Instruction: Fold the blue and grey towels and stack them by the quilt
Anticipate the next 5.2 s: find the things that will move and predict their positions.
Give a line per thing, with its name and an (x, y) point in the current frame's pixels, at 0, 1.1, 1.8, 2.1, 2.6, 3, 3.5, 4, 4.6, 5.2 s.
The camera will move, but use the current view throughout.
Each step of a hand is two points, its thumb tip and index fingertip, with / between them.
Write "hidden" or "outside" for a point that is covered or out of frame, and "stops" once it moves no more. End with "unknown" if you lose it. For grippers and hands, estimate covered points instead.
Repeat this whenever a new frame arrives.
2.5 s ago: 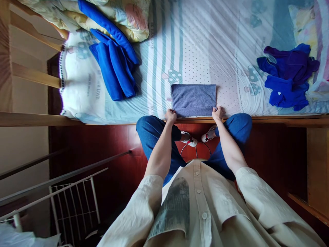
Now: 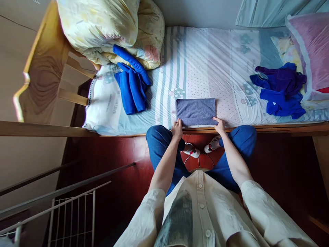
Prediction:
grey towel: (196, 112) (197, 112) (198, 117) (198, 118) (198, 118) (198, 117) (198, 117) (198, 116) (198, 116) (200, 119)
left hand: (181, 128)/(181, 118) (178, 121)/(178, 119) (178, 123)/(178, 123) (178, 123)/(178, 123) (178, 123)/(178, 121) (181, 127)/(185, 121) (182, 130)/(185, 118) (181, 128)/(184, 117) (179, 127)/(182, 118) (179, 119)/(180, 118)
right hand: (215, 125)/(211, 118) (217, 116)/(218, 121) (217, 119)/(217, 122) (216, 119)/(217, 121) (217, 120)/(218, 119) (216, 119)/(213, 118) (210, 125)/(212, 117) (215, 124)/(213, 116) (217, 123)/(214, 116) (219, 117)/(218, 120)

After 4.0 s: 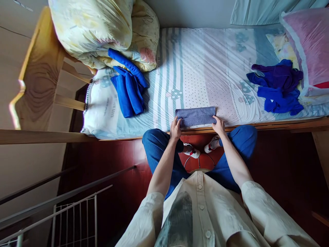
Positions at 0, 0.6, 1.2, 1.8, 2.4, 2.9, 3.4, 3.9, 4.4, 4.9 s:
grey towel: (196, 117) (195, 116) (198, 119) (197, 121) (198, 121) (198, 120) (191, 117) (178, 107) (129, 91) (114, 93)
left hand: (179, 129)/(182, 118) (178, 128)/(180, 119) (177, 121)/(178, 119) (177, 121)/(178, 121) (178, 122)/(178, 122) (180, 120)/(178, 122) (181, 119)/(181, 118) (167, 106)/(166, 100) (154, 110)/(147, 103) (142, 111)/(129, 106)
right hand: (213, 123)/(211, 116) (215, 122)/(212, 116) (217, 117)/(217, 119) (217, 117)/(217, 120) (218, 118)/(217, 120) (218, 118)/(218, 119) (196, 118)/(197, 104) (172, 111)/(174, 104) (104, 93)/(115, 88) (90, 93)/(103, 89)

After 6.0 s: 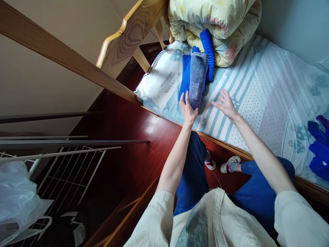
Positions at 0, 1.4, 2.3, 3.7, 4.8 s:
grey towel: (197, 81) (205, 92) stops
blue towel: (327, 164) (327, 164) outside outside outside
left hand: (198, 106)/(187, 93) (245, 149)/(242, 140) (244, 145)/(241, 138) outside (238, 164)/(241, 163)
right hand: (212, 103)/(218, 87) (320, 163)/(316, 157) (313, 155)/(313, 155) outside outside

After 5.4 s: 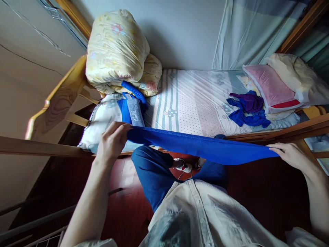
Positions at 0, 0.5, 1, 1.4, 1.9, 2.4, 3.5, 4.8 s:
blue towel: (203, 147) (195, 131) (201, 139) (196, 117) (189, 114) (188, 124) (190, 133) (190, 133)
left hand: (129, 127)/(132, 128) (120, 125)/(122, 126) (126, 133)/(134, 132) (135, 101)/(140, 102) (146, 121)/(148, 121) (150, 136)/(152, 137) (179, 130)/(178, 125) (177, 129)/(177, 124)
right hand: (270, 146)/(264, 147) (271, 133)/(266, 131) (267, 131)/(263, 133) (244, 105)/(241, 104) (227, 116)/(224, 115) (223, 129)/(220, 128) (177, 129)/(173, 125) (216, 122)/(216, 117)

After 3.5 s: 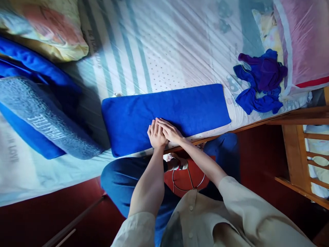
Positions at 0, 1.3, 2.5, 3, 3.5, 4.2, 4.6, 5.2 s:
left hand: (165, 129)/(161, 120) (162, 129)/(160, 119) (149, 131)/(145, 106) (114, 107)/(112, 98) (151, 127)/(149, 116) stops
right hand: (162, 129)/(153, 123) (218, 110)/(218, 101) (218, 110)/(218, 103) (217, 110)/(218, 103) (218, 110)/(218, 102) (219, 109)/(218, 102) (200, 106)/(199, 97) (213, 91)/(216, 84)

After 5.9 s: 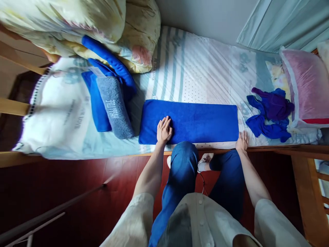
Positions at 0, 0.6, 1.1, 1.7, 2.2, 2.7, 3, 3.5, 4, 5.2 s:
blue towel: (190, 122) (190, 122) (190, 122) (190, 122) (190, 122) (192, 124) (193, 125) (197, 122) (221, 129) (301, 174)
left hand: (170, 127)/(171, 118) (170, 174)/(172, 168) (198, 166)/(195, 152) (201, 130)/(200, 124) (198, 108)/(199, 104) (198, 106)/(199, 104) (198, 106)/(199, 105) (200, 100)/(203, 99) (223, 79)/(222, 79) (310, 106)/(271, 81)
right hand: (238, 140)/(238, 132) (225, 152)/(222, 150) (196, 148)/(194, 150) (197, 137)/(193, 141) (195, 141)/(193, 141) (195, 141)/(193, 141) (195, 140)/(193, 141) (198, 144)/(195, 145) (248, 154)/(242, 155) outside

